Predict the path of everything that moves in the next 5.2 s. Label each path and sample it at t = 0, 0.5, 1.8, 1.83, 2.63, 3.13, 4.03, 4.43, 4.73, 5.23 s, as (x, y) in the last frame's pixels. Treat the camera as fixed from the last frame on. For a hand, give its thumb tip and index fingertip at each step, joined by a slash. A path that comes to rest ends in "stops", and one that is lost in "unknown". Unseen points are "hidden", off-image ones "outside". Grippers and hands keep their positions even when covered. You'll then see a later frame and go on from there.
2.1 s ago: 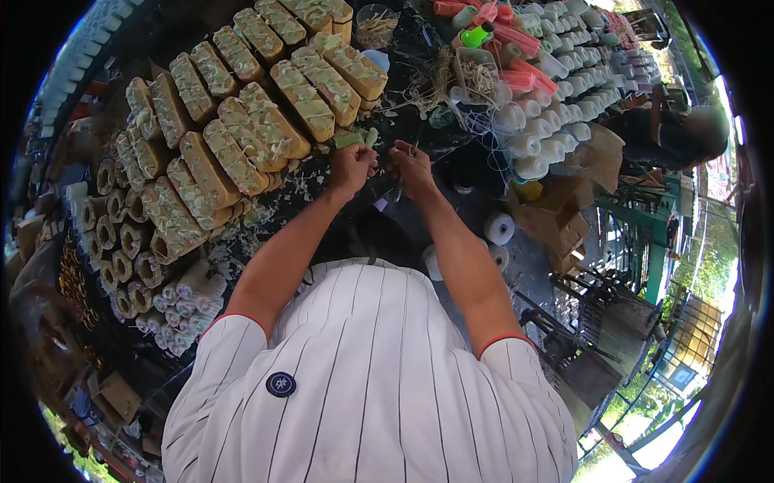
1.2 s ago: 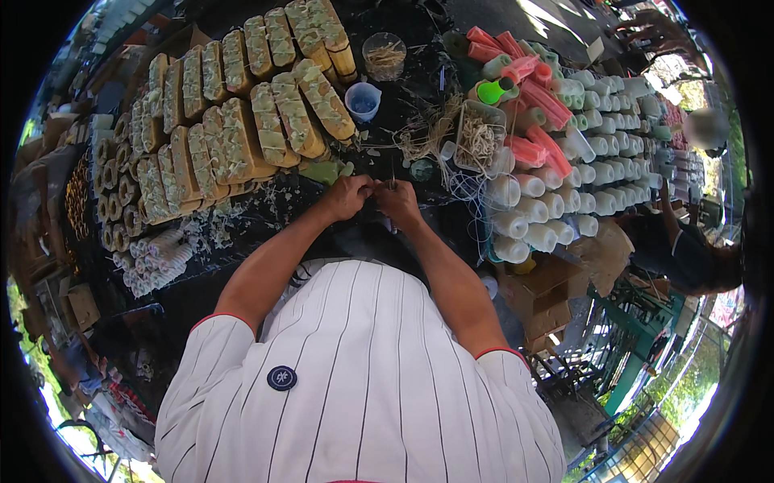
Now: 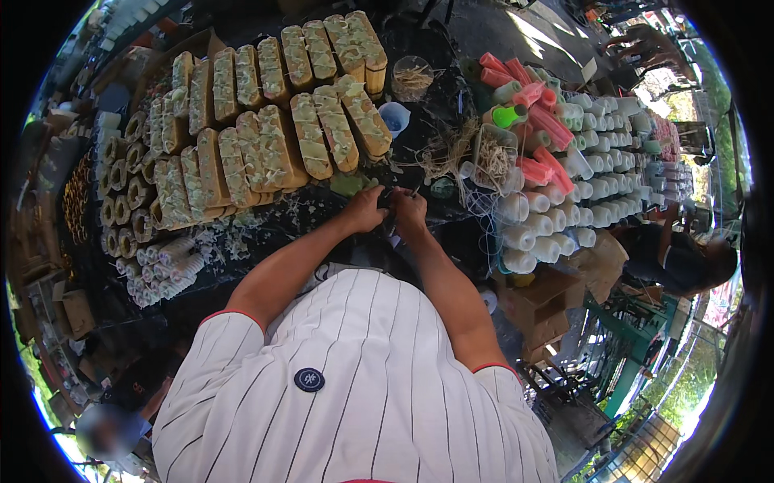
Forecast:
small metal knife: (397, 210) (407, 231) hidden hidden hidden (362, 83) (375, 79) (384, 101) (354, 88) (364, 97)
left hand: (384, 209)/(383, 178) (342, 228)/(342, 214) (350, 108)/(332, 84) (351, 108)/(333, 85) (352, 107)/(333, 81) (351, 109)/(331, 82) (349, 105)/(346, 88) (393, 167)/(390, 145) (379, 158)/(365, 132) (381, 154)/(343, 119)
right hand: (394, 186)/(392, 190) (404, 200)/(399, 206) (375, 91)/(395, 100) (376, 92)/(395, 102) (362, 87)/(382, 95) (362, 85)/(383, 84) (378, 80)/(393, 82) (389, 96)/(403, 109) (360, 86)/(383, 85) (372, 97)/(388, 93)

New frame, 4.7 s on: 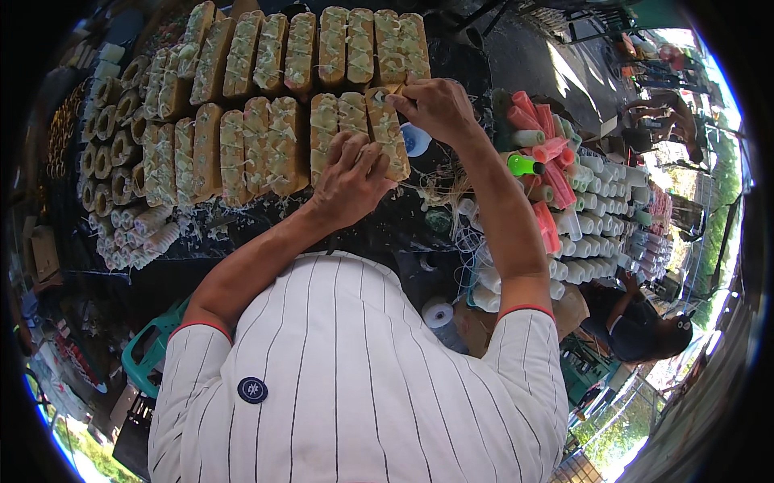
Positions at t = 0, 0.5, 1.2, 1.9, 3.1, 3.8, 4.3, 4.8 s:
small metal knife: (383, 97) (391, 110) (400, 199) (369, 202) hidden hidden hidden (219, 20)
left hand: (389, 184)/(384, 153) (392, 179)/(364, 133) (390, 209)/(386, 194) (206, 176)/(205, 164) (212, 23)/(211, 18) (208, 24)/(208, 12) (203, 24)/(201, 21) (215, 10)/(223, 4)
right hand: (392, 97)/(415, 101) (401, 114)/(418, 112) (403, 198)/(421, 189) (380, 195)/(376, 198) (224, 2)/outside (228, 9)/(249, 8) (212, 19)/(230, 26) (216, 19)/(237, 21)

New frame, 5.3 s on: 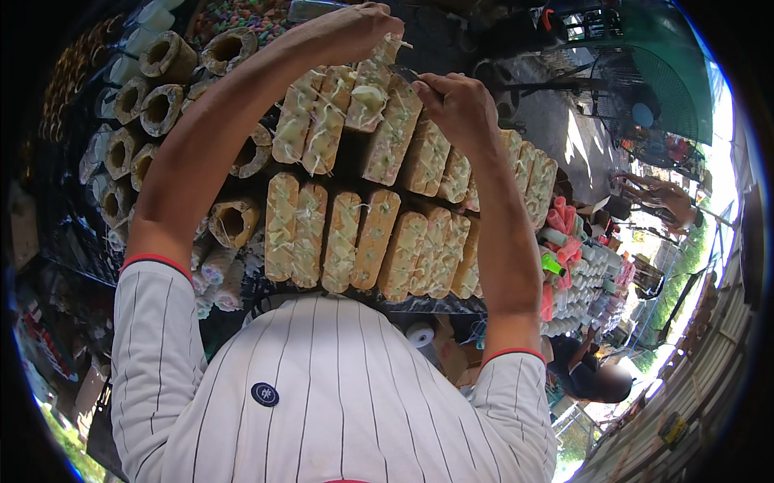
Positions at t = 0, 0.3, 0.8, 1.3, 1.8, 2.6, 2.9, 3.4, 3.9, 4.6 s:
small metal knife: (408, 75) (413, 75) (410, 75) (407, 76) (403, 76) (410, 64) (406, 66) (399, 69) (391, 73) (410, 108)
small wooden wick sticks: hidden hidden hidden hidden hidden hidden (313, 140) (306, 154) stops
left hand: (380, 36)/(387, 36) (387, 40)/(392, 34) (379, 26)/(395, 16) (385, 35)/(393, 29) (339, 83)/(356, 62) (355, 87)/(361, 79) (328, 128)/(326, 121) (330, 129)/(326, 115) (324, 132)/(319, 123) (326, 134)/(322, 125)
right hand: (418, 83)/(425, 78) (412, 87)/(422, 90) (396, 86)/(409, 108) (410, 91)/(417, 111) (379, 93)/(396, 102) (395, 74)/(412, 84) (375, 66)/(397, 64) (389, 77)/(408, 75) (404, 69)/(433, 79) (420, 106)/(444, 112)

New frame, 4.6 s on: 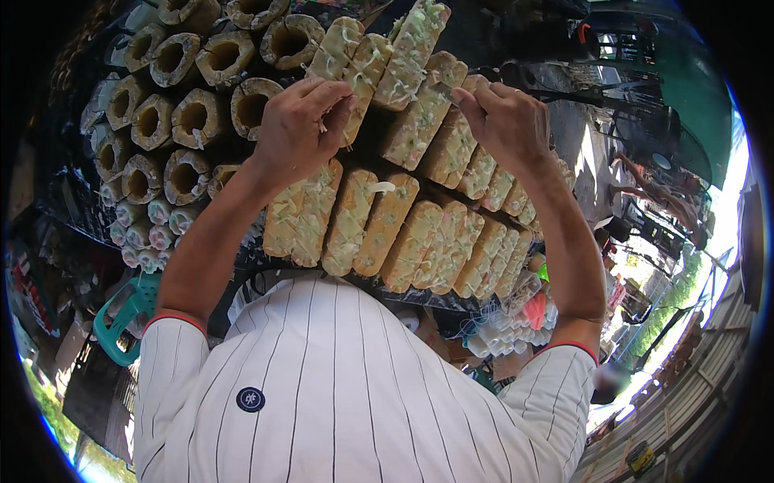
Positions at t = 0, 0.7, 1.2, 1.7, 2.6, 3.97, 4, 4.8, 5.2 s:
small metal knife: (443, 89) (454, 77) (461, 69) (416, 78) hidden (470, 138) (467, 190) (382, 304) (385, 284)
small wooden wick sticks: (322, 124) (366, 121) (381, 105) hidden hidden (360, 150) (365, 159) (293, 287) hidden
left hand: (350, 101)/(347, 90) (381, 99)/(376, 92) (377, 93)/(384, 84) (370, 103)/(384, 89) (387, 84)/(391, 73) (377, 129)/(376, 131) (358, 165)/(357, 167) (297, 266)/(326, 262) (375, 279)/(382, 276)
right hand: (455, 89)/(476, 100) (410, 75)/(443, 72) (444, 87)/(454, 80) (417, 88)/(423, 78) (404, 62)/(411, 69) (467, 160)/(454, 156) (461, 187)/(448, 177) (363, 315)/(367, 305) (375, 294)/(377, 285)

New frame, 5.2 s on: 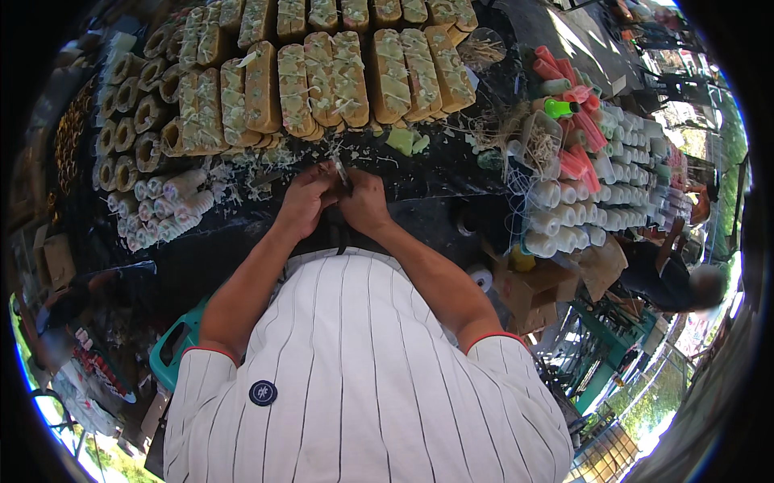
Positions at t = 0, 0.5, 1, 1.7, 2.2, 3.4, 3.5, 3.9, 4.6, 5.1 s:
small metal knife: (342, 174) (355, 198) (381, 163) hidden hidden hidden hidden hidden hidden hidden
bundle of flat metal strips: hidden hidden hidden (390, 185) (394, 195) (393, 166) (391, 164) (373, 163) (423, 185) (421, 181)
left hand: (326, 171)/(339, 169) (341, 178)/(344, 180) (333, 195)/(326, 187) (386, 202)/(389, 205) (389, 195)/(391, 207) (394, 165)/(404, 157) (393, 164)/(403, 155) (386, 164)/(390, 159) (428, 205)/(420, 197) (424, 197)/(410, 191)
right hand: (336, 189)/(335, 179) (346, 188)/(346, 183) (381, 182)/(387, 170) (402, 169)/(388, 171) (420, 169)/(407, 173) (390, 197)/(380, 198) (389, 198)/(380, 200) (394, 222)/(391, 225) (442, 222)/(447, 207) (458, 203)/(457, 206)

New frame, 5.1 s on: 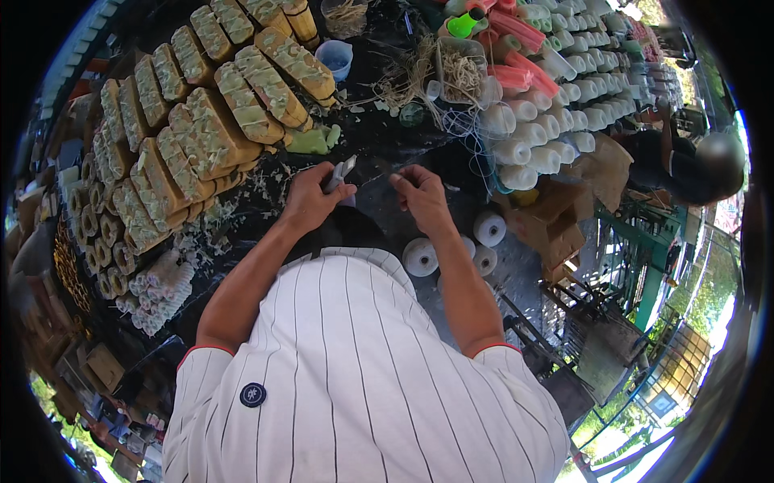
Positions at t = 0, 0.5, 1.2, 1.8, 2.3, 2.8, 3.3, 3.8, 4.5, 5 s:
bundle of flat metal strips: (340, 174) (240, 237) (232, 241) (196, 229) (192, 237) (198, 237) (207, 239) (184, 240) (209, 237) (214, 241)
flat metal strip: hidden hidden hidden (230, 229) (218, 228) (222, 228) (235, 220) (222, 245) stops
left hand: (350, 188)/(333, 189) (239, 241)/(236, 234) (228, 253)/(228, 241) (218, 234)/(216, 227) (217, 229)/(211, 235) (224, 230)/(219, 234) (201, 224)/(219, 222) (158, 231)/(177, 218) (187, 222)/(208, 223) (196, 220)/(216, 225)
right hand: (391, 176)/(394, 179) (427, 133)/(427, 137) (282, 232)/(279, 221) (246, 231)/(249, 228) (241, 243)/(240, 222) (246, 246)/(242, 223) (254, 231)/(255, 224) (259, 255)/(257, 247) (256, 253)/(258, 242) (257, 274)/(251, 250)

